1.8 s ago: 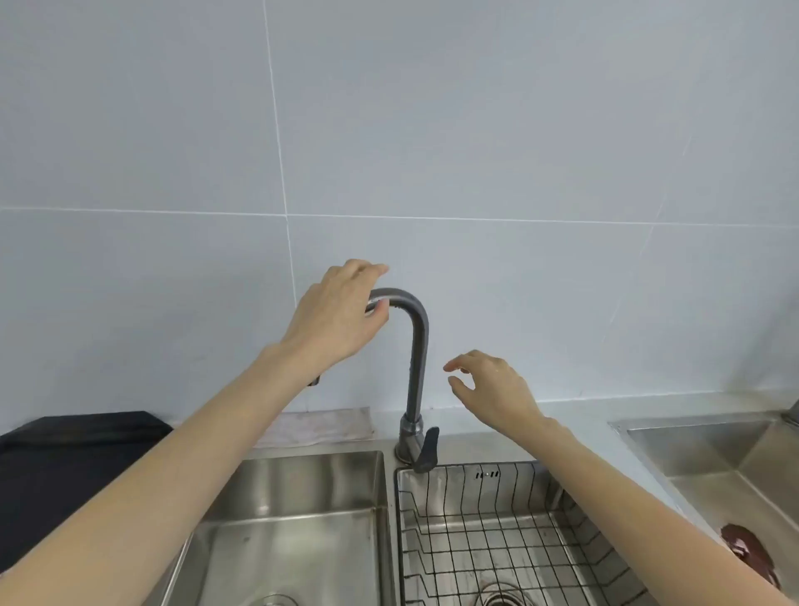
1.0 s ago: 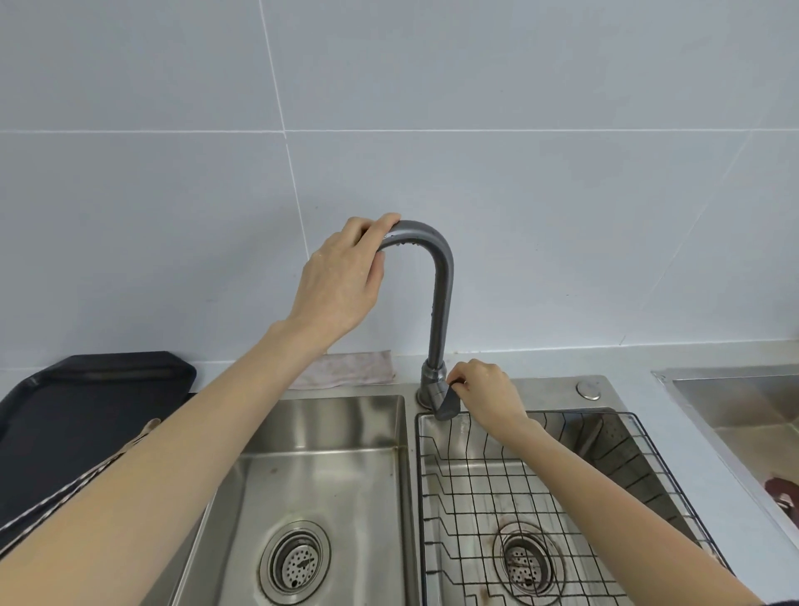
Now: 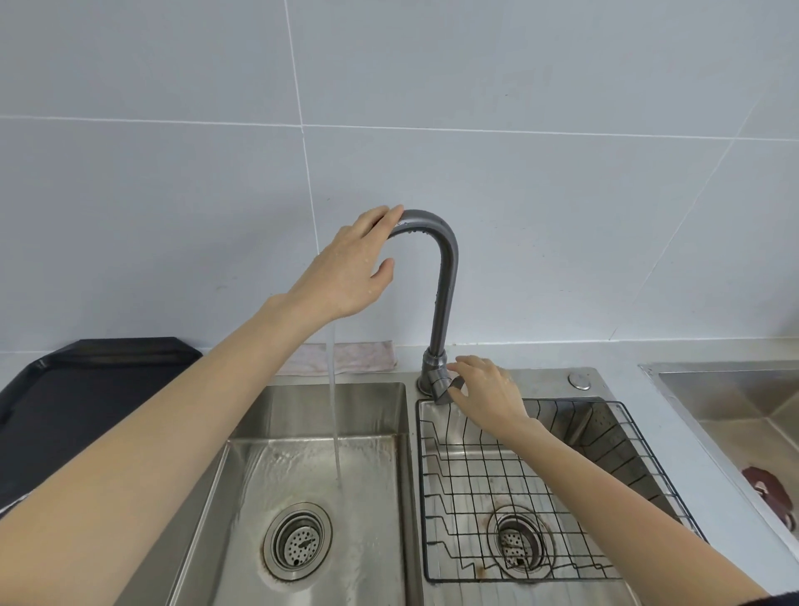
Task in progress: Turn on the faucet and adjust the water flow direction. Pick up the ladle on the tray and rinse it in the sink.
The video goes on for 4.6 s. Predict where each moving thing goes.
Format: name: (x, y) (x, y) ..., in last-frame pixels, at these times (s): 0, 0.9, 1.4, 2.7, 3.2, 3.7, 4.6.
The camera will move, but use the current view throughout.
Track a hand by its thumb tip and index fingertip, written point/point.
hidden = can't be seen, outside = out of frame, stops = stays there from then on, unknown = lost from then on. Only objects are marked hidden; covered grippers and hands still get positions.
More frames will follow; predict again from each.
twisted metal bar spoon with fork end: (68, 473) (68, 473) (68, 473) (68, 473) (54, 474) (109, 434) (293, 450)
left hand: (389, 254)/(398, 199) (218, 384)/(217, 329) (101, 442)/(110, 398) (52, 469)/(57, 467) (53, 455)/(59, 451) (111, 432)/(120, 429) (292, 447)/(301, 446)
right hand: (453, 379)/(447, 359) (308, 444)/(318, 408) (200, 462)/(208, 439) (76, 458)/(82, 454) (72, 443)/(82, 440) (122, 414)/(124, 419) (326, 391)/(315, 395)

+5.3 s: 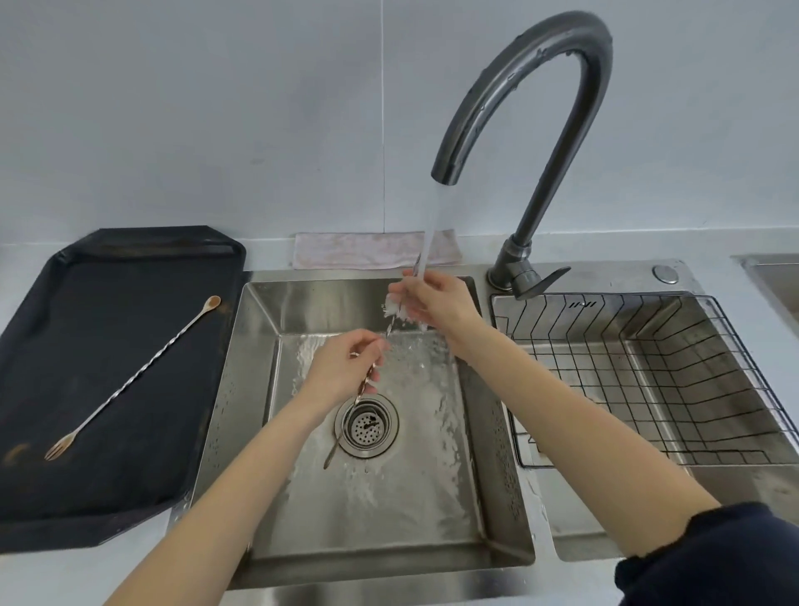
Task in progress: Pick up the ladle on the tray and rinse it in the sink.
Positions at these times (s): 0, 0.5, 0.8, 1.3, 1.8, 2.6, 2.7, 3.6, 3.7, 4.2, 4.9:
twisted metal bar spoon with fork end: (377, 354) (387, 359) (382, 345) (412, 316) (423, 325) (428, 323) (428, 323) (425, 300) (424, 294) (417, 251) (362, 306)
left hand: (382, 340)/(393, 347) (393, 348)/(405, 327) (395, 324)/(414, 329) (416, 305)/(427, 311) (426, 275)/(435, 279) (432, 238)/(441, 233) (427, 233)/(437, 231) (434, 226)/(445, 229) (440, 233)/(449, 226) (414, 209)/(432, 212) (300, 254)/(303, 252)
right hand: (406, 277)/(400, 279) (435, 275)/(429, 262) (431, 312)/(412, 312) (415, 371)/(417, 379) (413, 381)/(417, 390) (420, 382)/(429, 389) (422, 381)/(432, 389) (416, 326)/(415, 339) (413, 309)/(414, 323) (412, 256)/(419, 288) (421, 347)/(419, 348)

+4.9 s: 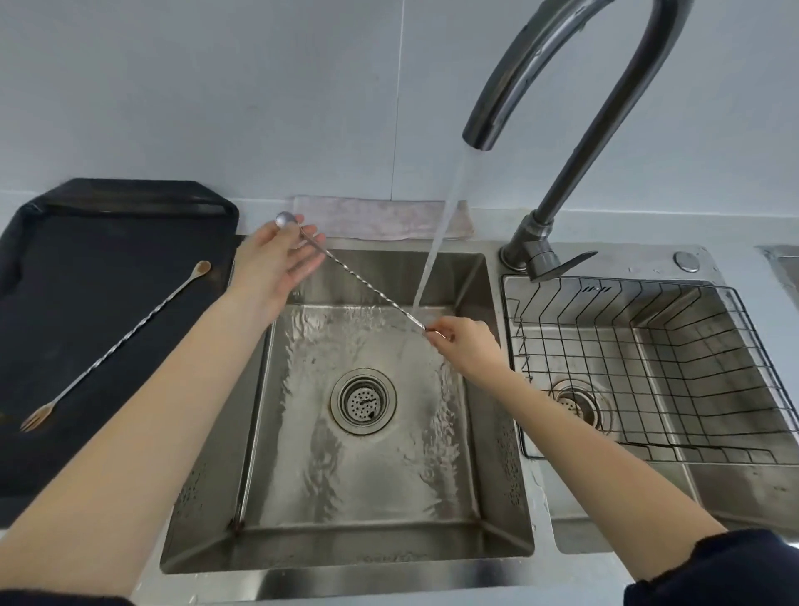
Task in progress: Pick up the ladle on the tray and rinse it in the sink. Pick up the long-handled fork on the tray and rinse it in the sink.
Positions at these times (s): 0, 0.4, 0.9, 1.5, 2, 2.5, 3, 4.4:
twisted metal bar spoon with fork end: (367, 282) (365, 369) (363, 392) stops
twisted metal bar spoon with fork end: (122, 340) (122, 340) (122, 340) (122, 340) (122, 340) (122, 340) (113, 350) (302, 333)
left hand: (300, 221)/(304, 219) (300, 348)/(307, 339) (303, 384)/(307, 389) (307, 371)/(300, 353) (242, 341)/(241, 305) (134, 332)/(127, 295) (113, 342)/(112, 337) (298, 336)/(304, 324)
right hand: (427, 328)/(424, 329) (434, 378)/(430, 378) (427, 393)/(426, 390) (419, 390)/(406, 356) (328, 372)/(318, 323) (200, 334)/(194, 303) (151, 333)/(162, 325) (317, 293)/(312, 295)

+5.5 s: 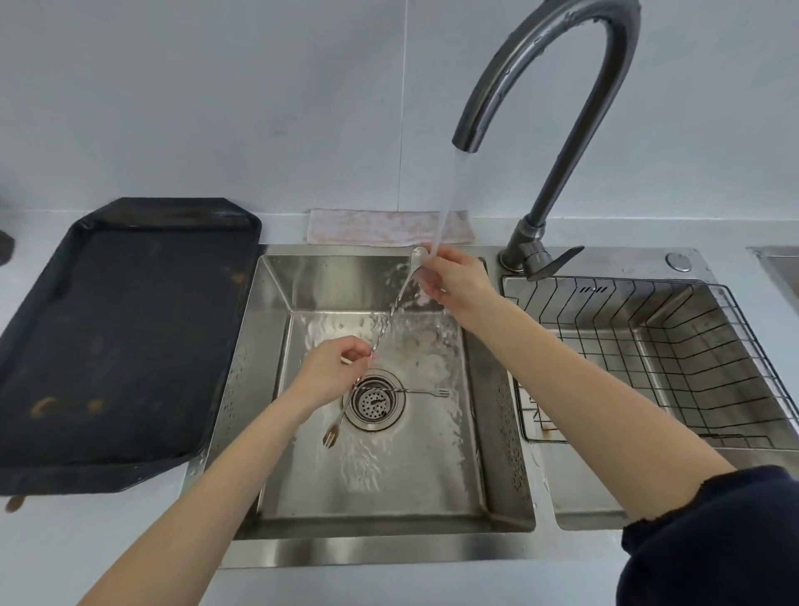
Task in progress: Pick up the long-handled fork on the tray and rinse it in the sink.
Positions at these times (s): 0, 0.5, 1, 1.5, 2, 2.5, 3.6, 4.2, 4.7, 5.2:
twisted metal bar spoon with fork end: (382, 334) (389, 329) (400, 327) (425, 279) (440, 293) (439, 311) (442, 286) (428, 239) (359, 214) (361, 258)
left hand: (373, 356)/(376, 355) (367, 344)/(386, 343) (389, 336)/(404, 312) (423, 276)/(443, 273) (446, 262)/(454, 272) (448, 235)/(449, 241) (456, 209)/(467, 229) (428, 200)/(437, 211) (317, 183)/(330, 188) (308, 260)/(323, 257)
right hand: (418, 260)/(414, 254) (430, 243)/(424, 236) (448, 256)/(436, 243) (423, 326)/(427, 343) (438, 351)/(437, 361) (435, 357)/(437, 373) (433, 329)/(431, 336) (431, 275)/(429, 278) (428, 237)/(433, 252) (445, 256)/(442, 244)

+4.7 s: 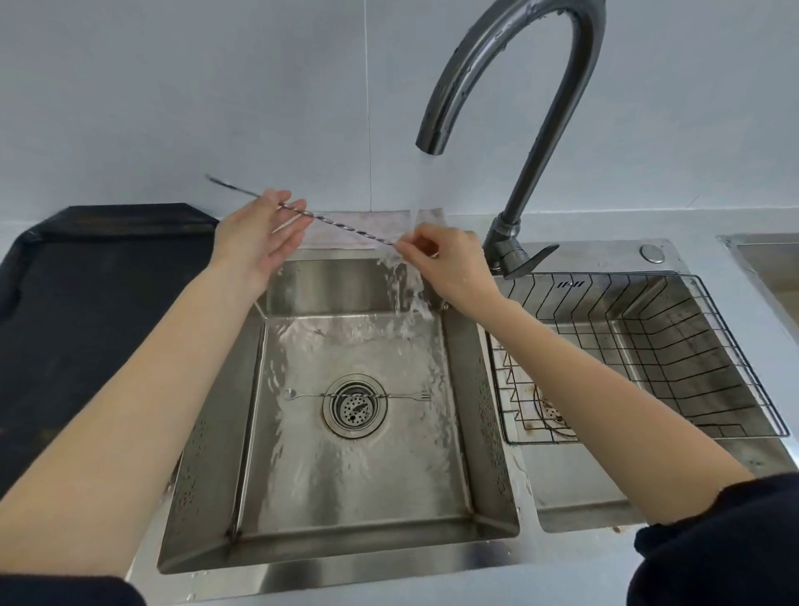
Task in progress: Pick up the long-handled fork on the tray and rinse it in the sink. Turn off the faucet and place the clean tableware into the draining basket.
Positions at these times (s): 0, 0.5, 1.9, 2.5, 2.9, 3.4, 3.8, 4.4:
twisted metal bar spoon with fork end: (325, 220) (331, 265) (352, 430) stops
left hand: (279, 189)/(293, 194) (276, 269)/(290, 265) (313, 433)/(324, 431) (352, 388)/(350, 372) (418, 323)/(415, 289) (538, 84)/(549, 55) (554, 22)/outside (528, 3)/outside
right hand: (400, 242)/(405, 257) (419, 260)/(415, 247) (426, 417)/(413, 416) (409, 409)/(407, 376) (447, 356)/(446, 319) (540, 283)/(524, 255) (566, 247)/(545, 233) (535, 235)/(528, 235)

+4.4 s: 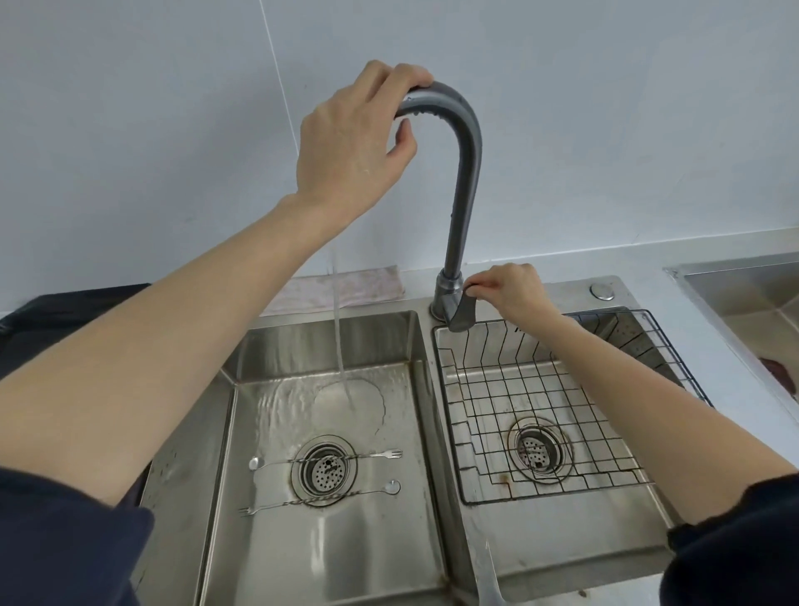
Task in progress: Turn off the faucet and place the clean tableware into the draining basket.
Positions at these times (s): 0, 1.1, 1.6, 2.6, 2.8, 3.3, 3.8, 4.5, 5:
twisted metal bar spoon with fork end: (322, 499) (322, 499) (322, 499) (318, 498) (320, 499) (319, 501) (310, 459) (376, 418) (522, 400)
left hand: (399, 113)/(417, 69) (324, 211)/(293, 117) (276, 358)/(262, 308) (282, 493)/(284, 484) (280, 505)/(286, 490) (271, 494)/(282, 484) (265, 467)/(270, 458) (330, 416)/(336, 404) (478, 392)/(475, 387)
right hand: (470, 290)/(465, 290) (415, 332)/(412, 294) (354, 405)/(354, 376) (360, 479)/(358, 472) (362, 483)/(357, 475) (359, 484)/(355, 473) (357, 450)/(350, 441) (445, 404)/(436, 396) (578, 387)/(565, 374)

